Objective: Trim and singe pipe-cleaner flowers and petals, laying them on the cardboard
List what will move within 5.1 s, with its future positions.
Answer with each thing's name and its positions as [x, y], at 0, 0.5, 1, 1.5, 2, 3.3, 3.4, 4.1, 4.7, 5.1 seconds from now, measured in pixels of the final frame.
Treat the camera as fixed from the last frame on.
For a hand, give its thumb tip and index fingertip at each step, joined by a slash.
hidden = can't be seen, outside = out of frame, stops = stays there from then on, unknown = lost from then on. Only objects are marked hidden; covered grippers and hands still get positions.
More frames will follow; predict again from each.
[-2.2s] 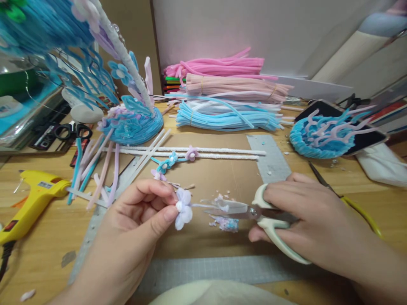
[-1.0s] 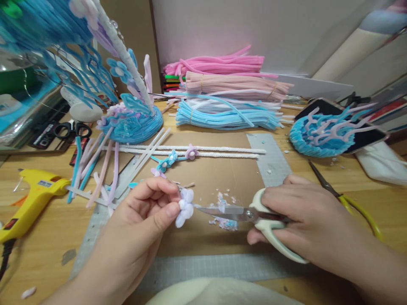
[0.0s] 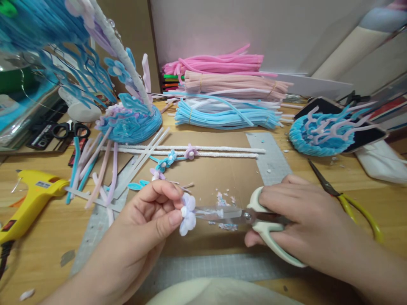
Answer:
cream-handled scissors: [249, 216] [250, 218] [251, 217] [250, 218] [265, 183] [262, 205] [261, 208] [254, 217] [259, 214] [257, 216]
pale lavender pipe-cleaner flower: [188, 213] [187, 214] [187, 213] [186, 218] [185, 219] [188, 205] [189, 206] [191, 209] stops
left hand: [187, 210]/[176, 197] [187, 210]/[176, 197] [184, 207]/[179, 192] [188, 217]/[190, 216] [192, 222]/[189, 216] [172, 234]/[199, 234] [174, 238]/[200, 236] [187, 244]/[201, 237] stops
right hand: [242, 226]/[279, 226] [243, 225]/[280, 228] [244, 226]/[282, 230] [243, 225]/[280, 228] [253, 200]/[285, 205] [262, 216]/[287, 212] [262, 219]/[287, 215] [263, 218]/[278, 219] [264, 217]/[284, 217] [263, 218]/[281, 217]

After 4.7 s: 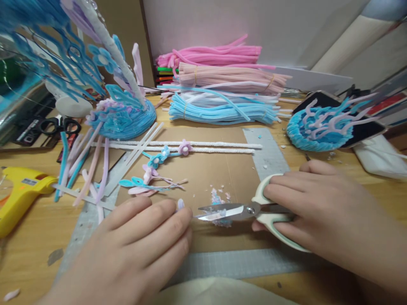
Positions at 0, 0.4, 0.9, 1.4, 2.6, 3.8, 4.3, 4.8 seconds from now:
cream-handled scissors: [253, 210] [251, 213] [250, 211] [250, 215] [244, 212] [243, 214] [245, 217] [247, 219]
pale lavender pipe-cleaner flower: [181, 206] [181, 206] [182, 208] [183, 209] [178, 212] stops
left hand: [176, 241]/[191, 234] [175, 243]/[193, 234] [183, 253]/[190, 235] [184, 254]/[192, 238] [150, 230]/[182, 226] [151, 232]/[186, 230] [148, 238]/[181, 229] [145, 237]/[180, 228]
right hand: [258, 214]/[278, 214] [257, 215]/[275, 214] [258, 218]/[276, 213] [258, 220]/[274, 216] [243, 225]/[269, 219] [243, 226]/[267, 220] [244, 233]/[268, 226] [248, 227]/[270, 231]

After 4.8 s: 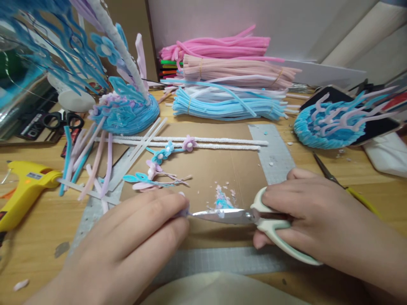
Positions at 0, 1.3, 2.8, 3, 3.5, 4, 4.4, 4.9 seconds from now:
cream-handled scissors: [252, 216] [249, 215] [248, 213] [248, 215] [249, 217] [251, 215] [255, 212] [263, 183]
pale lavender pipe-cleaner flower: [184, 209] [184, 212] [185, 211] [185, 211] [185, 211] [186, 209] [191, 210] [184, 199]
left hand: [151, 232]/[185, 224] [159, 231]/[188, 226] [155, 234]/[188, 227] [154, 235]/[187, 227] [154, 237]/[187, 229] [156, 233]/[186, 226] [170, 228]/[190, 226] [169, 200]/[184, 211]
right hand: [253, 223]/[276, 228] [247, 233]/[276, 225] [246, 230]/[273, 224] [246, 232]/[275, 226] [248, 230]/[272, 230] [248, 234]/[278, 229] [253, 234]/[276, 229] [260, 201]/[283, 199]

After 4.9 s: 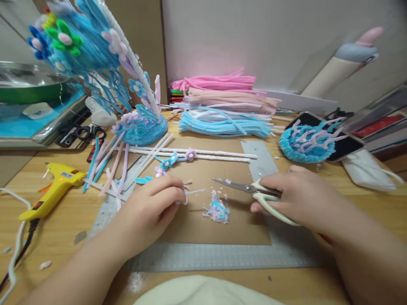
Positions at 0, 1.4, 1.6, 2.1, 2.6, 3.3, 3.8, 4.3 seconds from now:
cream-handled scissors: [253, 190] [241, 198] [242, 196] [247, 194] [241, 199] [249, 198] [259, 198] [251, 198]
pale lavender pipe-cleaner flower: [185, 197] [189, 203] [189, 203] [175, 179] [164, 203] hidden hidden [163, 198]
left hand: [174, 196]/[185, 205] [177, 203]/[191, 209] [178, 204]/[191, 210] [181, 179]/[180, 179] [161, 194]/[167, 202] [194, 214]/[215, 202] [199, 198]/[205, 200] [199, 153]/[197, 145]
right hand: [250, 205]/[270, 203] [238, 212]/[255, 206] [239, 210]/[255, 206] [246, 208]/[260, 204] [242, 213]/[255, 207] [253, 211]/[262, 202] [263, 211]/[275, 204] [257, 211]/[268, 203]

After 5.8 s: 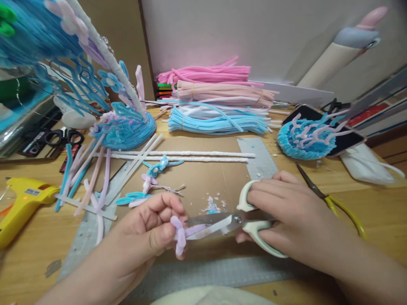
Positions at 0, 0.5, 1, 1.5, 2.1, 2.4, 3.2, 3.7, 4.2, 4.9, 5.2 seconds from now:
cream-handled scissors: [239, 219] [237, 222] [240, 223] [242, 220] [241, 221] [242, 221] [242, 224] [243, 226] [246, 226] [245, 217] [245, 219]
pink-purple pipe-cleaner flower: [181, 235] [183, 233] [179, 229] [181, 228] [180, 228] [179, 228] [178, 235] [175, 235] [173, 238] [174, 234] [176, 233]
left hand: [182, 221]/[185, 213] [185, 223]/[185, 205] [184, 223]/[182, 205] [182, 221]/[180, 205] [185, 222]/[181, 205] [183, 221]/[185, 208] [179, 232]/[177, 224] [179, 228]/[175, 220] [175, 233]/[176, 225] [179, 229]/[180, 225] [180, 225]/[183, 226]
right hand: [235, 223]/[259, 220] [234, 226]/[257, 221] [237, 227]/[262, 223] [239, 226]/[263, 221] [239, 217]/[264, 221] [248, 212]/[268, 223] [250, 213]/[265, 225] [253, 216]/[267, 230] [250, 218]/[270, 233] [266, 206]/[270, 218] [269, 208]/[272, 221]

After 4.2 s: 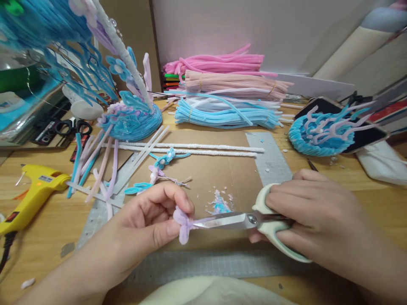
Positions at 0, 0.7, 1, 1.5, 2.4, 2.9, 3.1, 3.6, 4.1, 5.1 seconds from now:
cream-handled scissors: [254, 219] [254, 210] [254, 212] [253, 213] [252, 215] [252, 221] [252, 223] [275, 195] [258, 210] [255, 209]
left hand: [184, 222]/[185, 214] [189, 217]/[189, 214] [190, 214]/[192, 215] [192, 215]/[193, 216] [191, 216]/[193, 213] [189, 220]/[191, 226] [186, 221]/[187, 229] [183, 219]/[182, 226] [185, 214]/[191, 215] [187, 216]/[194, 217]
right hand: [259, 212]/[279, 227] [276, 200]/[280, 212] [280, 202]/[283, 216] [272, 202]/[278, 213] [267, 204]/[278, 218] [253, 214]/[274, 226] [247, 227]/[274, 233] [259, 204]/[287, 212] [267, 199]/[278, 210] [274, 197]/[278, 208]

